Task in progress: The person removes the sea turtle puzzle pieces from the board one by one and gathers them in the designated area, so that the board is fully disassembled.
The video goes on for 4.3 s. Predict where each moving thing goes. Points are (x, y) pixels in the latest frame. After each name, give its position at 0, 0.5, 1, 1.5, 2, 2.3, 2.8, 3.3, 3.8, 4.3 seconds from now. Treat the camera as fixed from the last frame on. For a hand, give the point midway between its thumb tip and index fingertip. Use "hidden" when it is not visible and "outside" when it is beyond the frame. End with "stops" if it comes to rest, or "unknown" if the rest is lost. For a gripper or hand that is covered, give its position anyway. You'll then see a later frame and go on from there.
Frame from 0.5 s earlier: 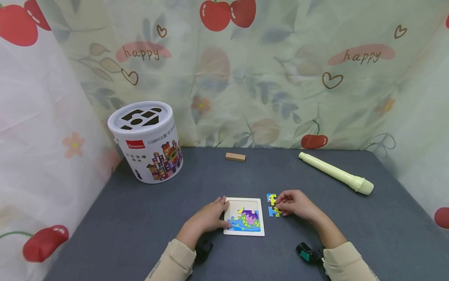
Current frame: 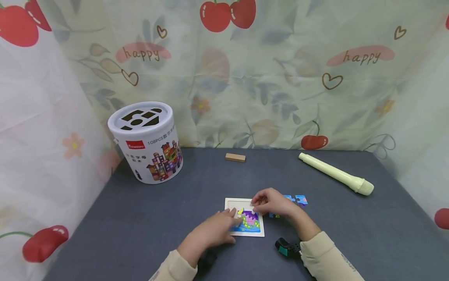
green, yellow and purple puzzle piece: (243, 216) (243, 215) (242, 215) (243, 214) (252, 213) (261, 213) (272, 212) (279, 213) (286, 214) (289, 214)
left hand: (240, 227) (242, 238) stops
right hand: (251, 204) (243, 208) (243, 207) (243, 205) (252, 204) (260, 204) (270, 203) (277, 203) (284, 205) (286, 205)

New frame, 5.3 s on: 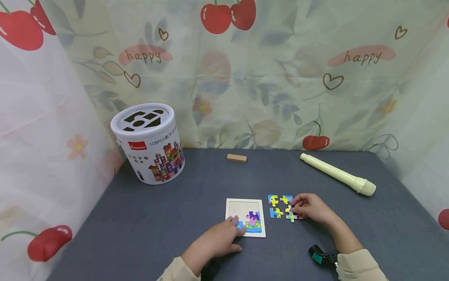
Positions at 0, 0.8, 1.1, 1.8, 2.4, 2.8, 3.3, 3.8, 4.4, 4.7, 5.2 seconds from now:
right hand: (288, 205) (288, 205) (288, 204) (288, 204) (290, 203) (288, 204) (287, 203) (276, 202) (251, 206) (250, 209) (252, 211)

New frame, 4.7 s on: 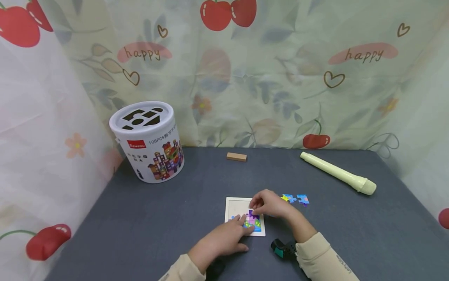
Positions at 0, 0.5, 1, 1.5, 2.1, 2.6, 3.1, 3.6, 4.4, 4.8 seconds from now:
purple and pink puzzle piece: (253, 215) (252, 215) (252, 215) (260, 213) (282, 213) (298, 213) (306, 213) stops
right hand: (250, 208) (251, 210) (252, 209) (260, 208) (280, 206) (296, 207) (302, 206) stops

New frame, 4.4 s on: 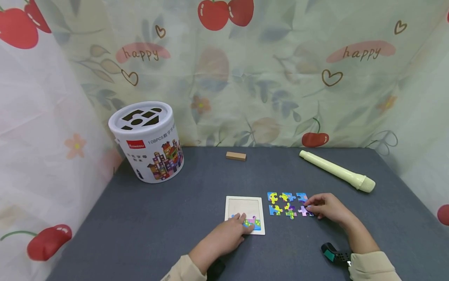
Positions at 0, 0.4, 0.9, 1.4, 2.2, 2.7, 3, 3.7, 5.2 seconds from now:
right hand: (301, 204) (301, 204) (301, 204) (302, 204) (302, 203) (276, 197) (256, 200) (236, 216) (239, 211)

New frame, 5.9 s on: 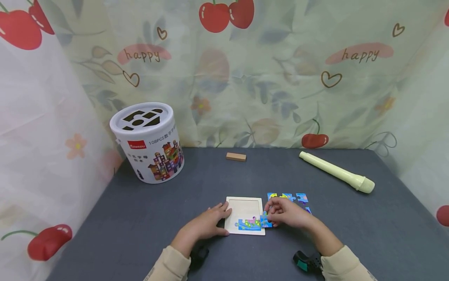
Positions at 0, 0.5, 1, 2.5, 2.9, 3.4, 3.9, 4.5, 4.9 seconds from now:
blue corner puzzle piece: (267, 221) (276, 225) (276, 225) stops
right hand: (264, 212) (273, 215) (275, 217) (275, 217) (275, 217) (271, 211) (251, 211) (245, 219) (244, 220)

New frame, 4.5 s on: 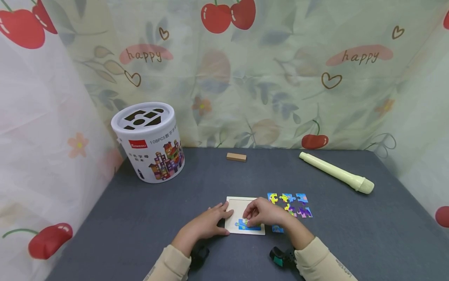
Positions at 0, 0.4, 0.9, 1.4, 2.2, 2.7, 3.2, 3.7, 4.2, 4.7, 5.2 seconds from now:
blue and green edge puzzle piece: (243, 225) (243, 224) (243, 224) (244, 223) (262, 222) (277, 224) (289, 224) (293, 226) stops
right hand: (245, 219) (244, 220) (245, 220) (246, 218) (262, 214) (276, 216) (289, 217) (293, 219) stops

